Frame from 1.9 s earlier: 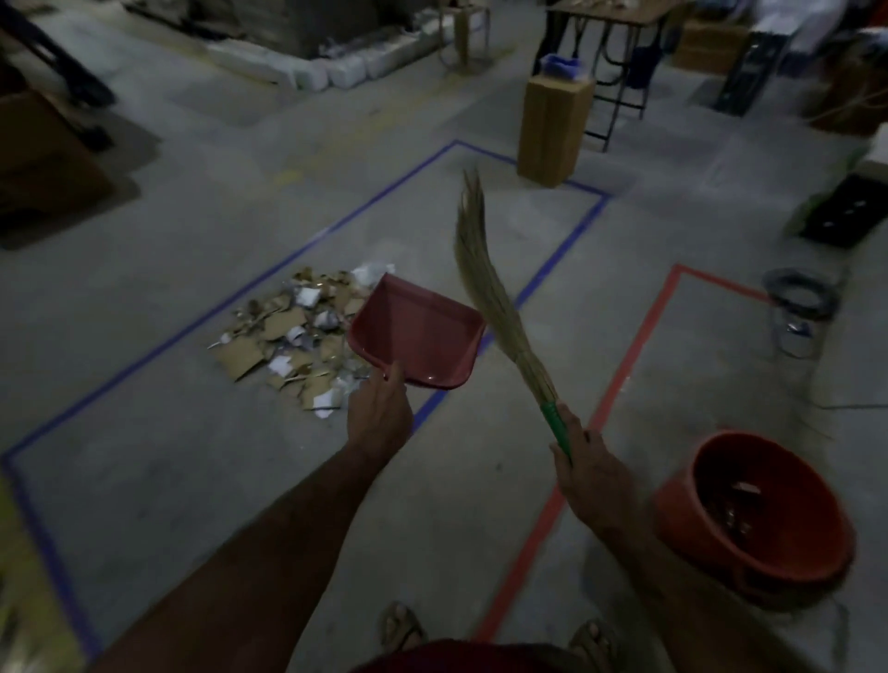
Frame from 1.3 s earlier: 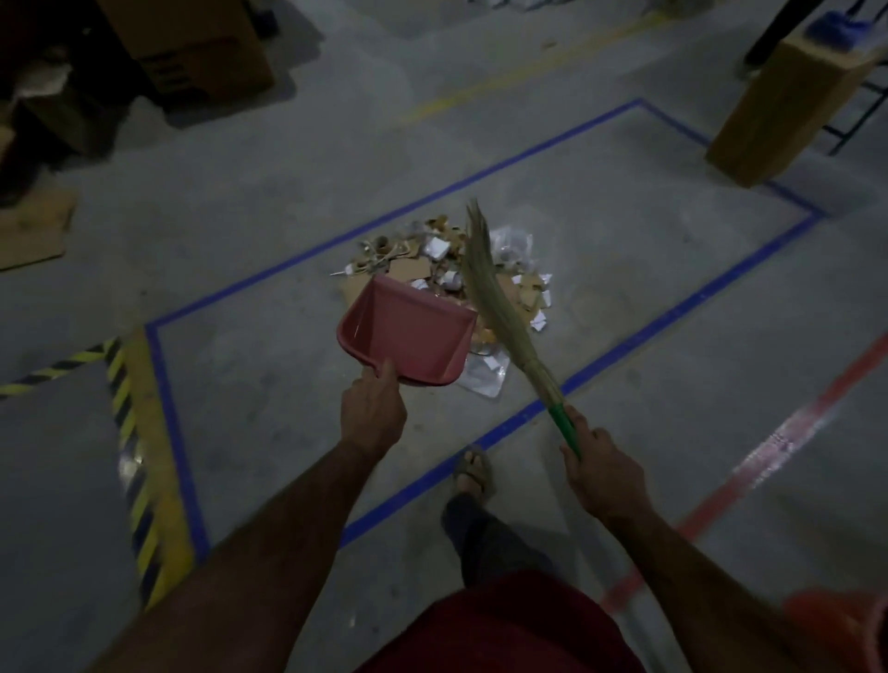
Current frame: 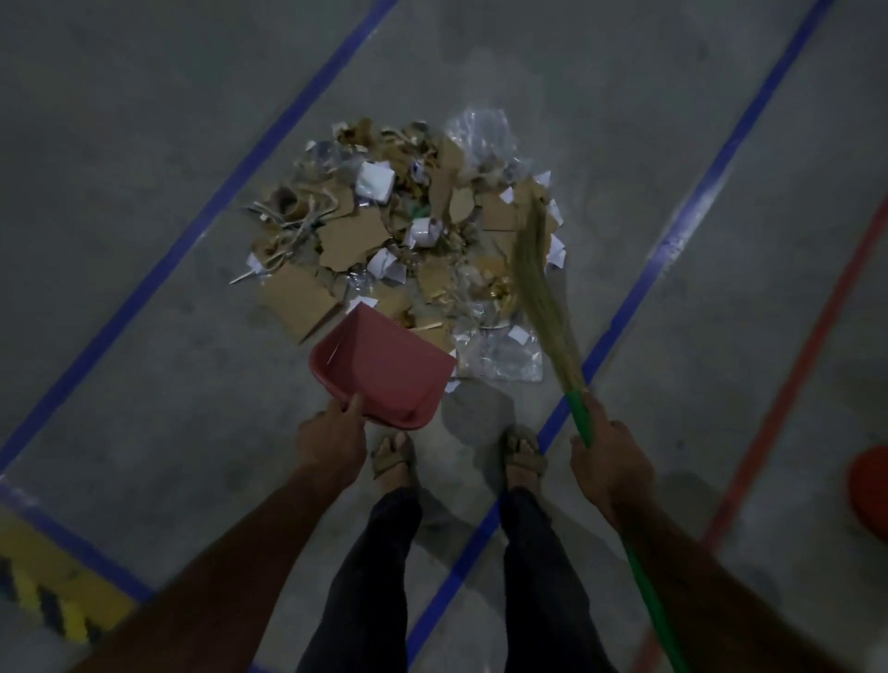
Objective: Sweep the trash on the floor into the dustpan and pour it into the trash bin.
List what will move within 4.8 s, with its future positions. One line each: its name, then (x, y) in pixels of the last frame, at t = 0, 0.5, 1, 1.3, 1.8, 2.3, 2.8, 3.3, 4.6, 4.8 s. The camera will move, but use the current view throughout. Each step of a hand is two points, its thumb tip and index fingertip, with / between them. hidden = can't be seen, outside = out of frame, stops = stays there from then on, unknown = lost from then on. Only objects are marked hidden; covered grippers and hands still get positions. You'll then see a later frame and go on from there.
red plastic dustpan: (382, 366) (438, 335) (461, 326) (453, 333) (480, 342) (480, 339) (485, 339) (497, 333) outside outside
grass broom with green handle: (559, 347) (588, 310) (544, 338) (547, 354) (563, 359) (541, 376) (540, 381) (555, 385) outside outside
bunch of scraps with clear plastic bag: (488, 330) (488, 330) (504, 319) (504, 320) (501, 332) (495, 325) (501, 319) (509, 296) (818, 468) outside
left hand: (357, 423)/(356, 403) (424, 360)/(420, 345) (443, 355)/(445, 340) (442, 363)/(440, 350) (455, 371)/(457, 356) (476, 376)/(473, 356) (477, 380)/(478, 361) (495, 388)/(494, 374) outside outside
right hand: (578, 434)/(590, 387) (622, 368)/(616, 361) (613, 390)/(593, 373) (613, 424)/(602, 396) (604, 405)/(595, 389) (596, 438)/(577, 409) (592, 454)/(578, 420) (643, 490)/(619, 451) outside outside

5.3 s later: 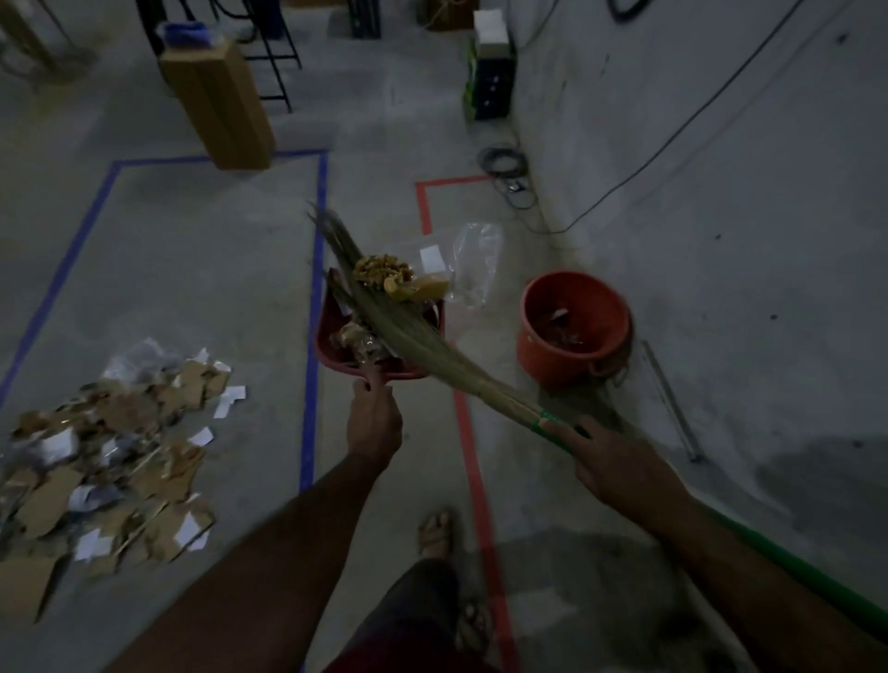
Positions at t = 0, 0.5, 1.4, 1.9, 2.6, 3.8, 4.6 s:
red plastic dustpan: (375, 329) (496, 280) (575, 294) (572, 289) (580, 281) (181, 448) outside
grass broom with green handle: (465, 375) (561, 323) (619, 315) (630, 320) (662, 308) (282, 370) (78, 496)
bunch of scraps with clear plastic bag: (402, 291) (515, 277) (581, 306) (578, 319) (582, 338) (582, 338) hidden
left hand: (388, 388)/(371, 362) (502, 330)/(498, 311) (578, 326)/(574, 311) (586, 314)/(578, 311) (585, 298)/(574, 297) (223, 510)/(204, 499) outside
right hand: (581, 469)/(545, 418) (656, 423)/(628, 376) (674, 365)/(663, 341) (668, 342)/(654, 339) (704, 366)/(703, 346) (394, 412)/(372, 375) (162, 477)/(144, 469)

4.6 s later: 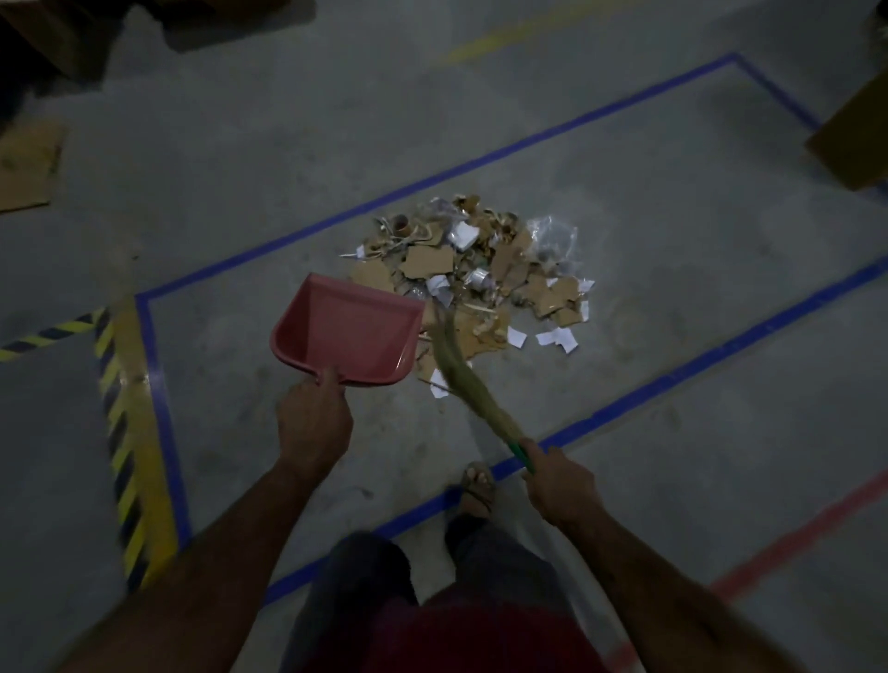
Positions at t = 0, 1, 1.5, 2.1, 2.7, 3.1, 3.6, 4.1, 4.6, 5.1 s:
red plastic dustpan: (350, 330) (343, 273) (369, 275) (401, 279) (421, 282) (419, 286) (417, 286) (420, 269) (403, 217) (364, 188)
grass broom with green handle: (479, 395) (457, 318) (459, 308) (492, 262) (486, 289) (467, 312) (461, 319) (456, 316) (445, 283) (388, 286)
bunch of curled white paper scraps: (465, 282) (465, 282) (465, 282) (465, 282) (457, 275) (437, 276) (434, 273) (431, 255) (418, 196) (380, 160)
left hand: (330, 404)/(326, 392) (324, 304)/(322, 294) (349, 300)/(348, 291) (381, 292)/(384, 286) (398, 294)/(400, 287) (395, 299)/(400, 291) (398, 302)/(402, 295) (393, 294)/(398, 287) (375, 255)/(380, 248) (324, 251)/(330, 225)
right hand: (527, 469)/(523, 437) (476, 368)/(480, 354) (470, 365)/(481, 346) (499, 310)/(509, 295) (512, 325)/(512, 310) (495, 352)/(493, 335) (478, 365)/(479, 342) (472, 380)/(475, 348) (463, 382)/(470, 347) (380, 422)/(403, 381)

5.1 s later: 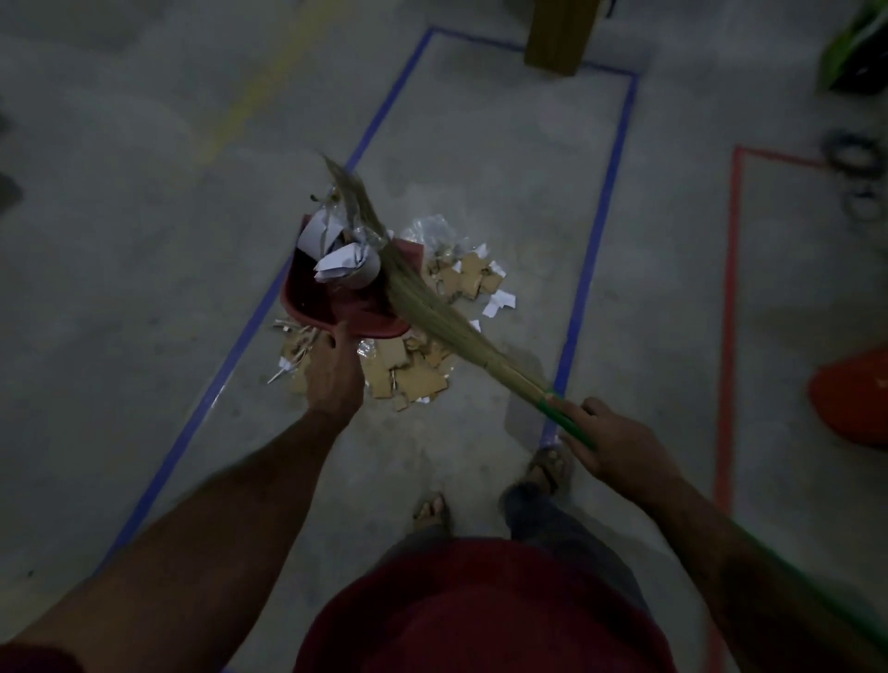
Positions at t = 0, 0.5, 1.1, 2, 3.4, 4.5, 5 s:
red plastic dustpan: (350, 284) (516, 284) (801, 294) outside outside outside (665, 511)
grass broom with green handle: (465, 341) (641, 368) outside outside outside outside (772, 440)
bunch of curled white paper scraps: (341, 253) (483, 272) (718, 295) outside outside outside hidden
left hand: (353, 365)/(342, 339) (507, 353)/(498, 333) (769, 363)/(770, 332) outside outside outside (707, 595)/(681, 575)
right hand: (565, 443)/(553, 398) (745, 509)/(738, 454) outside outside outside outside outside/(858, 463)

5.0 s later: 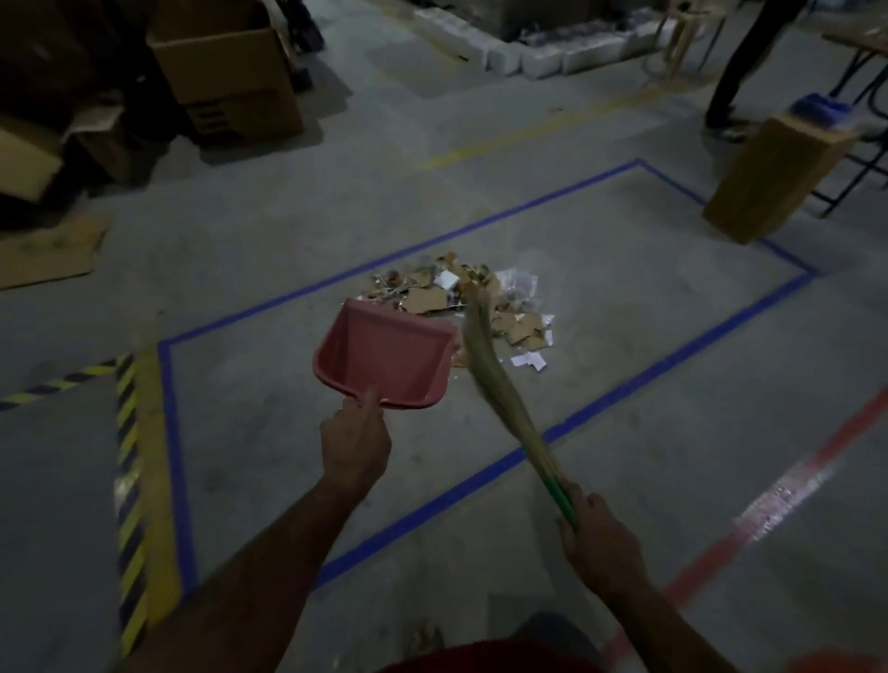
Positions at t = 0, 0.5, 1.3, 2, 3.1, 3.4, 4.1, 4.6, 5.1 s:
red plastic dustpan: (386, 355) (342, 295) (367, 288) (377, 313) (432, 332) (437, 332) (450, 335) (463, 342) (467, 338)
grass broom with green handle: (511, 409) (454, 331) (433, 315) (446, 317) (470, 337) (470, 338) (505, 339) (498, 352) (488, 352)
left hand: (371, 421)/(370, 404) (334, 346)/(331, 335) (354, 309)/(352, 305) (360, 325)/(361, 322) (412, 335)/(415, 333) (423, 341)/(426, 338) (429, 344)/(433, 340) (444, 352)/(449, 348) (456, 353)/(461, 349)
right hand: (558, 518)/(567, 479) (486, 383)/(486, 365) (455, 346)/(456, 336) (457, 359)/(464, 338) (493, 364)/(494, 352) (490, 366)/(492, 351) (533, 365)/(529, 352) (523, 379)/(523, 369) (503, 387)/(506, 371)

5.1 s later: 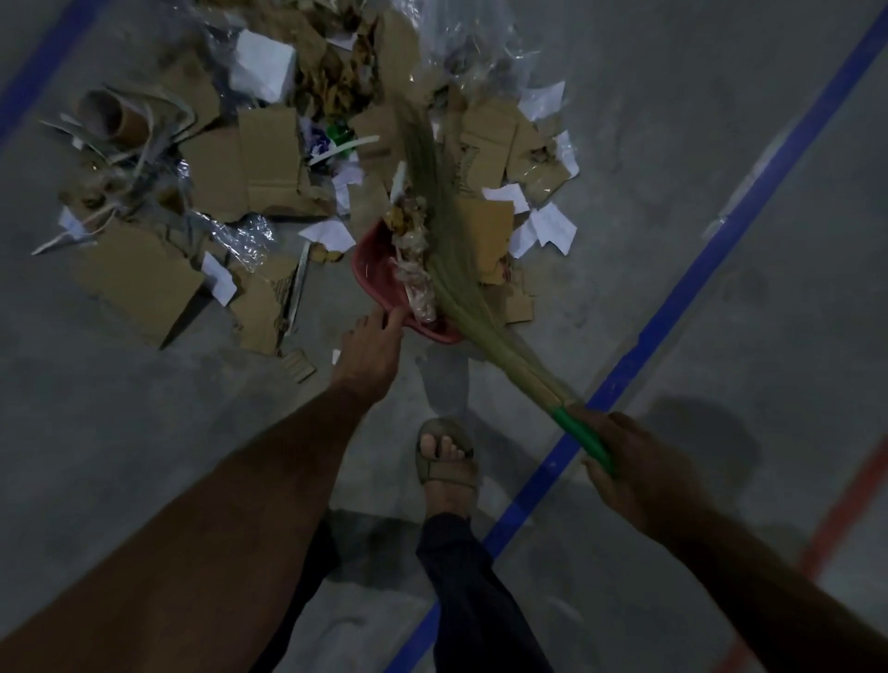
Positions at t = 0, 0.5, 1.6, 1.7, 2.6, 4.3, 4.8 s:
red plastic dustpan: (405, 280) (276, 281) hidden hidden hidden hidden outside
grass broom with green handle: (493, 340) (451, 438) hidden hidden hidden hidden outside
bunch of cardboard and crumpled tape scraps: (437, 250) (315, 193) hidden hidden hidden hidden outside
left hand: (395, 336)/(404, 315) (268, 419)/(276, 375) unknown
right hand: (584, 465)/(571, 406) outside/(626, 637) unknown

